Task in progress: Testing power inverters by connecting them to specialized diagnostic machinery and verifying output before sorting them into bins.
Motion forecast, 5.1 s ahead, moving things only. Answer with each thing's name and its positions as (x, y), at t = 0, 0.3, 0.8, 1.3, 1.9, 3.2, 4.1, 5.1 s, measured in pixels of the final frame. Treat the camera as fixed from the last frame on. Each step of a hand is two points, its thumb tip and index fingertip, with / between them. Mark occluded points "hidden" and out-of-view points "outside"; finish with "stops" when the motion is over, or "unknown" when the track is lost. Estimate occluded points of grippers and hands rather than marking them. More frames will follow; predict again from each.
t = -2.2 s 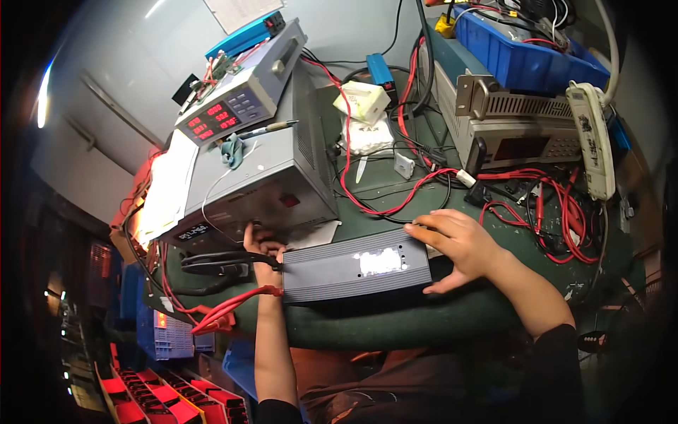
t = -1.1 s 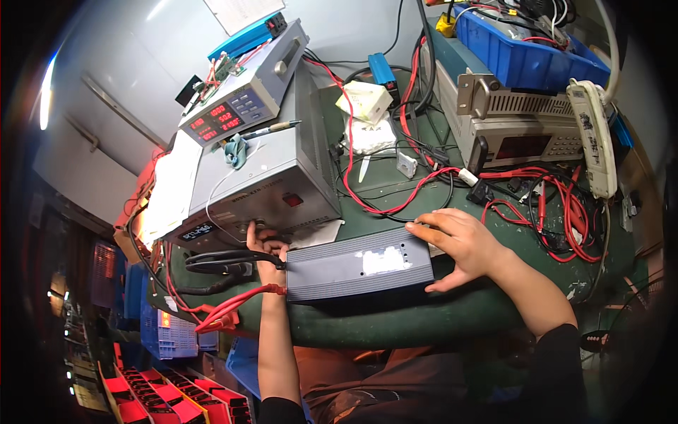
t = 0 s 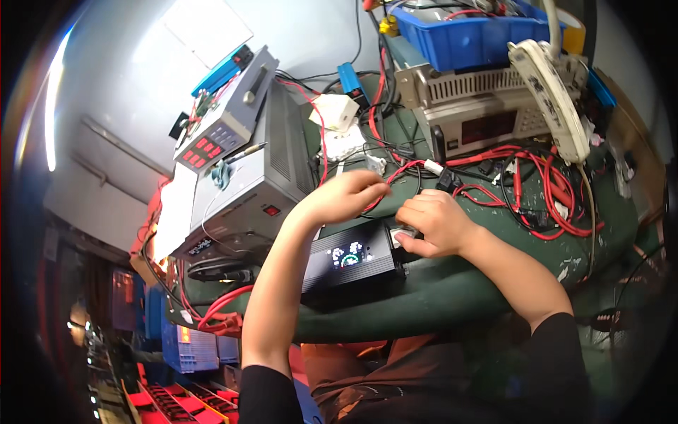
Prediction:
black power inverter: (341, 261) (342, 262) (342, 264) (343, 264) (331, 268) (331, 268) (331, 268) (323, 265)
white plug with red cord: (403, 237) (406, 237) (408, 237) (409, 237) (420, 240) (451, 296) stops
thick red double cable: (222, 300) (222, 300) (222, 300) (222, 300) (222, 300) (236, 313) (251, 348) (251, 348)
thick black double cable: (217, 265) (217, 265) (217, 265) (217, 265) (217, 265) (217, 265) (213, 248) (240, 247)
left hand: (383, 194)/(385, 194) (401, 211)/(397, 229) (400, 216)/(403, 228) (401, 216)/(405, 225) (408, 214)/(401, 207) (280, 265)/(298, 268) (283, 250)/(298, 251) (259, 244)/(280, 256)
right hand: (401, 239)/(406, 224) (404, 252)/(405, 229) (408, 251)/(408, 229) (409, 250)/(408, 229) (428, 232)/(429, 215) (275, 303)/(277, 299) (275, 251)/(279, 246) (337, 286)/(303, 231)

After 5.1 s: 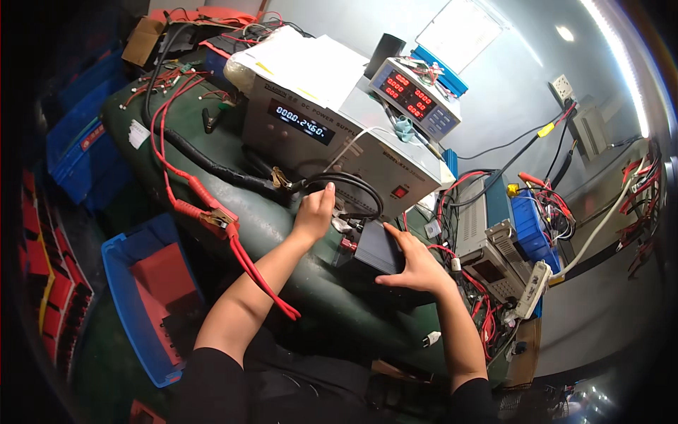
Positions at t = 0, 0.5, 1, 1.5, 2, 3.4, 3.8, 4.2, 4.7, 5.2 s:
black power inverter: (387, 260) (477, 309) (200, 355) (213, 341) (176, 298) hidden hidden hidden hidden hidden
thick black double cable: (344, 178) (347, 193) stops
left hand: (329, 184)/(324, 209) (252, 312)/(250, 311) (180, 382)/(195, 332) (202, 364)/(203, 316) (172, 315)/(161, 286) (299, 249)/(328, 263) (364, 291)/(375, 308) (370, 309)/(376, 324) (355, 315)/(361, 330) (289, 278)/(299, 291)
right hand: (381, 282)/(389, 223) (458, 333)/(450, 286) (255, 415)/(245, 326) (244, 381)/(221, 339) (465, 368)/(459, 360) (392, 382)/(376, 378) outside outside outside unknown

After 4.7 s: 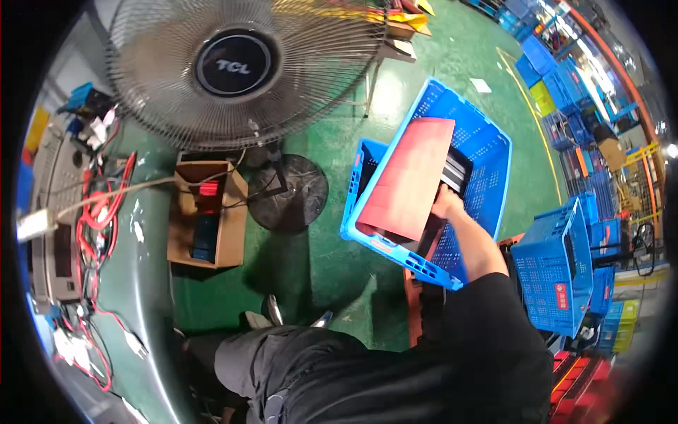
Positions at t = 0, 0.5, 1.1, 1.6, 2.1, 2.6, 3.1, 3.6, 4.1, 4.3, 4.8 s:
black power inverter: (432, 228) (458, 225) (148, 409) (164, 405) (157, 411) (156, 413) (151, 407) (156, 410) stops
left hand: (184, 360)/(191, 344) (208, 405)/(208, 394) outside outside outside outside outside outside outside outside outside
right hand: (428, 204)/(446, 190) (501, 223)/(478, 192) (156, 397)/(117, 398) (169, 408)/(147, 415) (142, 416)/(132, 413) (130, 415)/(125, 412) outside outside outside stops

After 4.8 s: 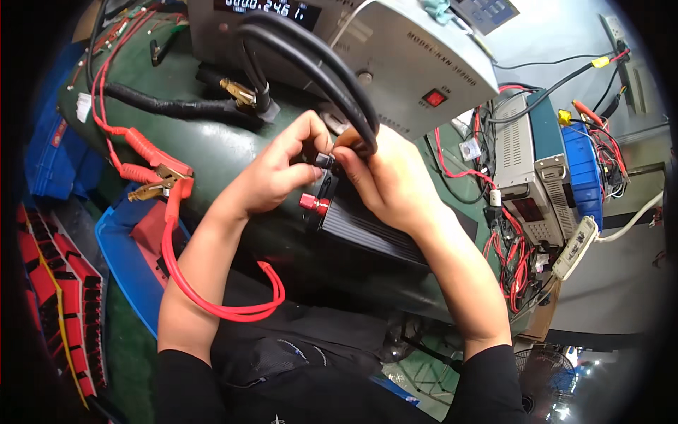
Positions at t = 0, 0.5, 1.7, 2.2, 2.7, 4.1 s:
black power inverter: (387, 225) (386, 230) (330, 183) (337, 187) (399, 218) (397, 211)
thick black double cable: (307, 55) (290, 72) (262, 64) (301, 71) stops
left hand: (319, 173)/(319, 150) (313, 157)/(323, 155) (234, 109)/(250, 106) (227, 134)/(241, 127) (241, 116)/(269, 124) (305, 162)/(301, 183)
right hand: (337, 153)/(343, 148) (325, 154)/(336, 139) (278, 136)/(294, 126) (293, 251)/(350, 176) (411, 277)/(455, 248) (472, 292)/(493, 269)

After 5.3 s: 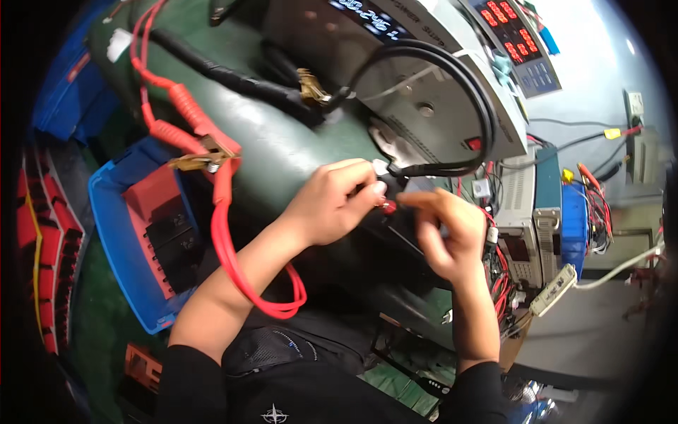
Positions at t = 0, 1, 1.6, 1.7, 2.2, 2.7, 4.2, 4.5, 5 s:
thick red double cable: (249, 291) (310, 300) (414, 148) (408, 153) (384, 175) (384, 183) (372, 190) (377, 194) (390, 189)
left hand: (380, 186)/(365, 192) (367, 307)/(378, 291) (247, 269)/(247, 266) (240, 263)/(240, 262) (242, 259)/(242, 259) (246, 262)/(246, 262) (368, 204)/(364, 193) (362, 204)/(360, 190) (344, 180)/(338, 175)
right hand: (421, 221)/(406, 206) (373, 304)/(390, 293) (440, 191)/(450, 196) (431, 194)/(442, 197) (404, 204)/(422, 204) (404, 199)/(426, 205) (404, 190)/(406, 192) (399, 192)/(409, 197) (393, 195)/(408, 198)

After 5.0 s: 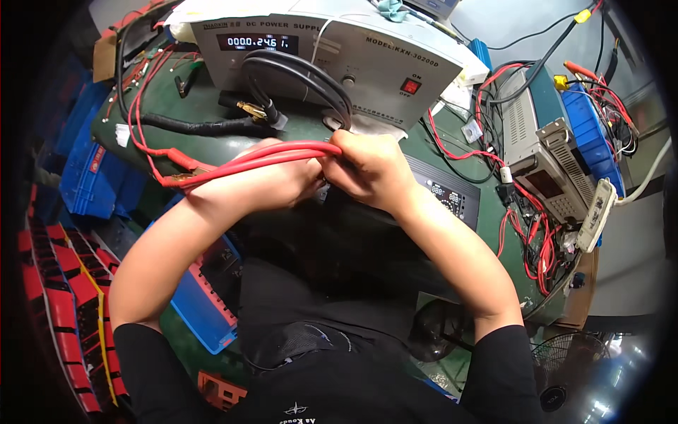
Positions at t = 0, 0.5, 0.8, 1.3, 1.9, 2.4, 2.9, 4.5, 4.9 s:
black power inverter: (407, 193) (407, 193) (407, 193) (407, 193) (389, 198) (387, 200) (382, 194) (364, 192) (365, 191)
white plug with red cord: (480, 273) (480, 273) (480, 273) (480, 273) (460, 198) (458, 205) (464, 218) stops
thick red double cable: (270, 155) (268, 154) (276, 143) (306, 161) stops
left hand: (297, 168)/(290, 166) (299, 152)/(277, 156) (292, 171)/(288, 173) (276, 227)/(265, 228) (470, 204)/(453, 205) (461, 194)/(448, 197) (476, 178)/(455, 187) (355, 232)/(362, 201) (353, 232)/(360, 198)
right hand: (323, 163)/(337, 160) (318, 165)/(331, 161) (317, 163)/(333, 157) (441, 268)/(449, 242) (451, 206)/(458, 187) (460, 219)/(467, 204) (464, 229)/(471, 217) (462, 227)/(468, 208) (461, 228)/(467, 208)

